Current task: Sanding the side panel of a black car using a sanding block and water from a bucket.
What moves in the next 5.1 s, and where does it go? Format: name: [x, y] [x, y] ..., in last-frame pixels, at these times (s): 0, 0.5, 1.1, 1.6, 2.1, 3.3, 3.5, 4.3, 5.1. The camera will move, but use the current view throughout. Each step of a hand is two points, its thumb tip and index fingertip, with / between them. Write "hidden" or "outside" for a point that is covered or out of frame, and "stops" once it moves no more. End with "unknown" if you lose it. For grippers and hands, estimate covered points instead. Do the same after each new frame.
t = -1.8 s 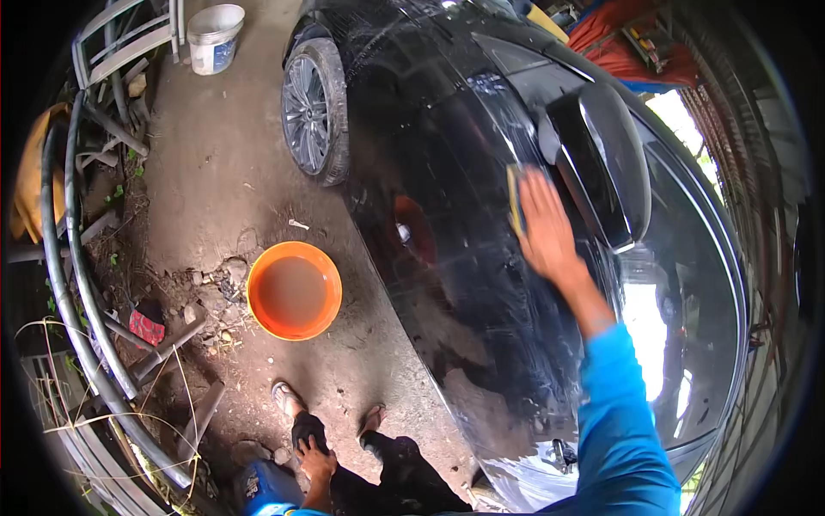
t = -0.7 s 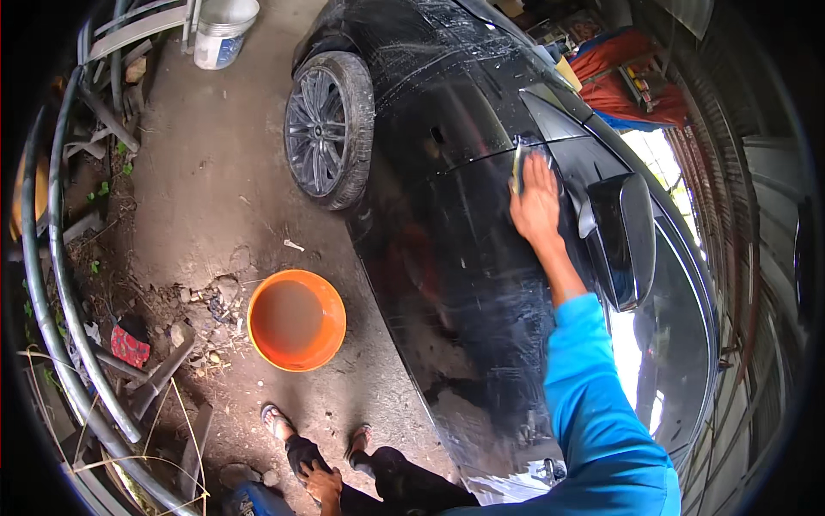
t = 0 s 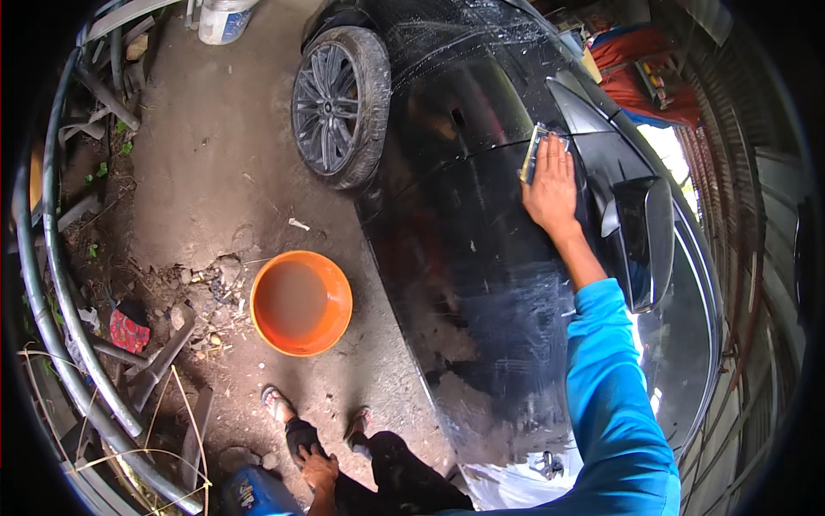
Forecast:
yellow sanding block wrapped in dark sandpaper: [543, 155] [560, 285] [516, 296] [487, 303] hidden [286, 309] [278, 321] hidden [440, 228]
left hand: [335, 457]/[315, 446] [327, 455]/[312, 444] [250, 265]/[244, 256] [441, 90]/[459, 89] [507, 125]/[525, 133] [299, 305]/[296, 304] [308, 324]/[302, 322] [493, 229]/[525, 248] [319, 274]/[326, 278]
right hand: [531, 182]/[550, 149] [544, 297]/[569, 268] [498, 315]/[525, 283] [491, 291]/[504, 294] [458, 283]/[455, 290] [280, 325]/[287, 323] [258, 337]/[267, 337] [288, 315]/[292, 315] [422, 226]/[452, 229]

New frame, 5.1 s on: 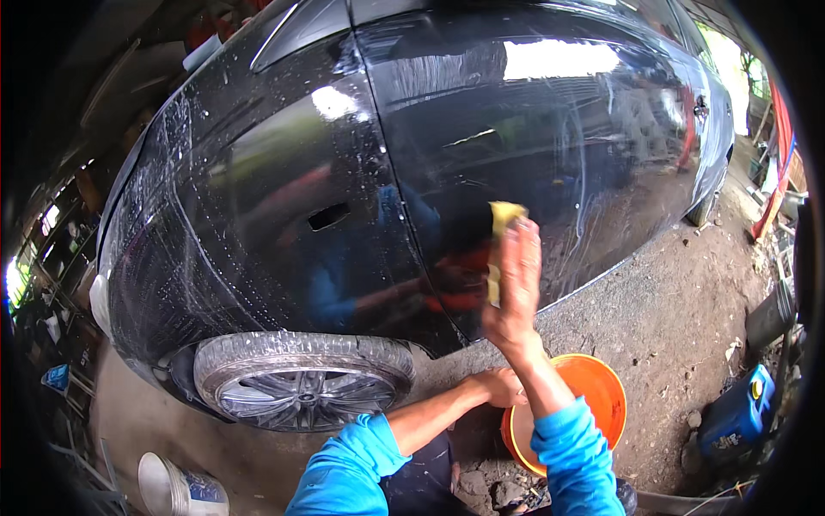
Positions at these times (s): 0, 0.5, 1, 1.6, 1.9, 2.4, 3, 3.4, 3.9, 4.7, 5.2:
yellow sanding block wrapped in dark sandpaper: [507, 252] [436, 167] [443, 200] [462, 251] [458, 221] [485, 230] [527, 159] [478, 214] [435, 248] [498, 269] [568, 270]
left hand: [533, 401]/[534, 390] [530, 410]/[540, 397] [521, 409]/[529, 397] [513, 406]/[524, 397] [513, 404]/[528, 394] [523, 404]/[533, 397] [512, 402]/[528, 386] [511, 404]/[529, 385] [503, 402]/[520, 387] [473, 397]/[490, 383] [510, 354]/[517, 346]
right hand: [498, 278]/[513, 235] [411, 217]/[413, 159] [411, 242]/[426, 189] [427, 271]/[437, 231] [432, 246]/[440, 201] [454, 251]/[463, 209] [504, 195]/[525, 149] [450, 247]/[459, 203] [441, 267]/[439, 233] [458, 260]/[501, 237] [570, 267]/[565, 273]

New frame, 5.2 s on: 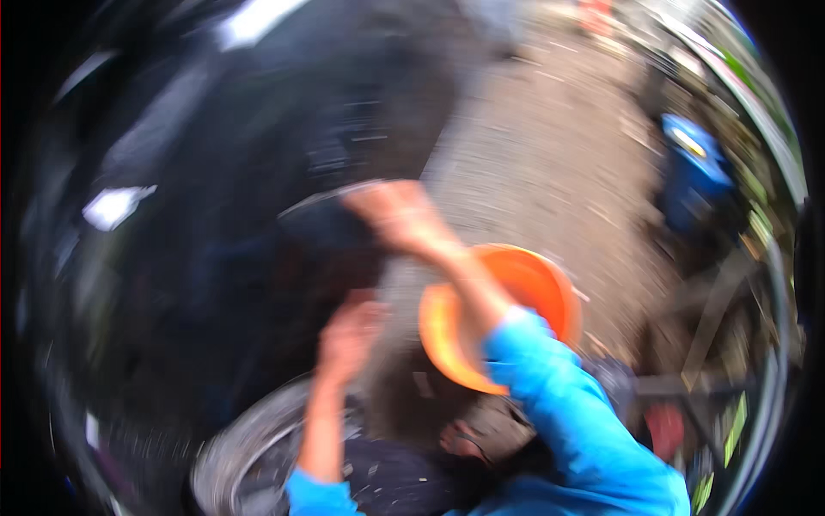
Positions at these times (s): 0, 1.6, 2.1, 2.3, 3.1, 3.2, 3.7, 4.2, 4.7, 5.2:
yellow sanding block wrapped in dark sandpaper: [329, 217] [111, 223] [169, 280] [206, 158] [188, 287] [219, 193] [231, 188] [248, 199] [238, 225] [262, 180]
left hand: [352, 331]/[357, 315] [151, 216]/[102, 180] [208, 294]/[169, 238] [245, 179]/[220, 122] [226, 306]/[200, 249] [255, 214]/[236, 160] [265, 206]/[244, 153] [280, 219]/[261, 167] [271, 242]/[252, 189] [295, 198]/[274, 147]
right hand: [323, 214]/[333, 219] [252, 212]/[237, 224] [381, 258]/[378, 246] [347, 303]/[346, 287] [350, 295]/[350, 283] [340, 299]/[341, 287] [372, 283]/[370, 272] [389, 287]/[384, 271] [400, 293]/[385, 278] [399, 290]/[386, 277]

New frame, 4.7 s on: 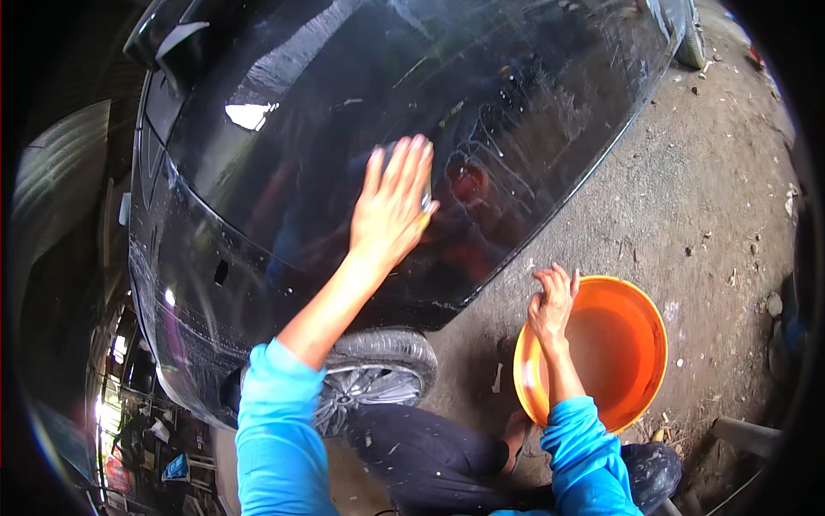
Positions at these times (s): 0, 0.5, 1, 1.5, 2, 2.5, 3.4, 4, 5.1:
yellow sanding block wrapped in dark sandpaper: [405, 179] [440, 142] [435, 153] [362, 204] [318, 216] [354, 271] [346, 253] [280, 203] [344, 163]
left hand: [435, 205]/[427, 149] [473, 170]/[459, 112] [465, 180]/[449, 124] [399, 224]/[375, 169] [365, 221]/[312, 187] [393, 276]/[347, 243] [394, 249]/[344, 228] [335, 200]/[275, 179] [396, 173]/[337, 135]

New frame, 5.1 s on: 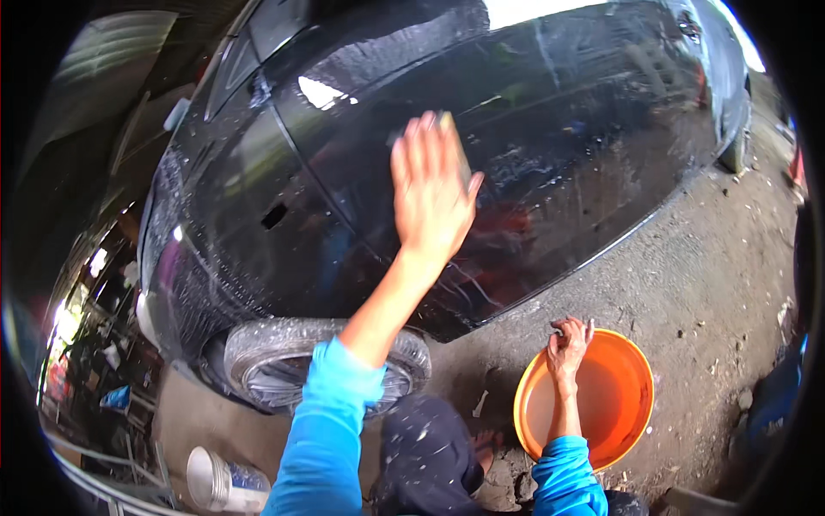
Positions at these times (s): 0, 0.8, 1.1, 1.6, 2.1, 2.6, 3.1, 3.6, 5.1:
yellow sanding block wrapped in dark sandpaper: [436, 155] [417, 209] [533, 121] [541, 159] [538, 175] [537, 189] [520, 196] [423, 212] [466, 148]
left hand: [477, 183]/[442, 127] [459, 225]/[456, 168] [549, 163]/[556, 109] [550, 196]/[559, 146] [543, 213]/[549, 165] [540, 224]/[547, 179] [527, 235]/[530, 186] [466, 232]/[427, 190] [492, 180]/[477, 123]

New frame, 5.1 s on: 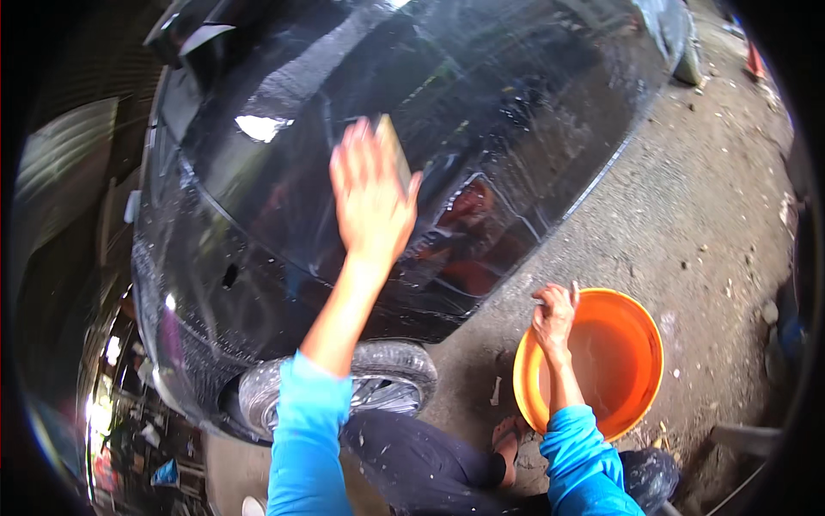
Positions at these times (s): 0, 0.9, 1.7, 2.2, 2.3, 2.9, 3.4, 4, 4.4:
yellow sanding block wrapped in dark sandpaper: [378, 157] [621, 319] [639, 292] [580, 322] [573, 324] [543, 294] [508, 262] [477, 303] [462, 310]
left hand: [416, 178]/[379, 131] [596, 306]/[607, 321] [322, 83]/[322, 53] [458, 218]/[480, 182] [463, 266]/[484, 241] [503, 372]/[514, 338] [450, 328]/[453, 307] [473, 399]/[486, 374] [456, 417]/[472, 397]
right hand: [542, 308]/[536, 297] [631, 318]/[633, 311] [648, 300]/[649, 290] [599, 318]/[597, 310] [585, 320]/[580, 312] [588, 339]/[587, 337] [500, 279]/[517, 268] [460, 317]/[489, 296] [448, 324]/[459, 306]

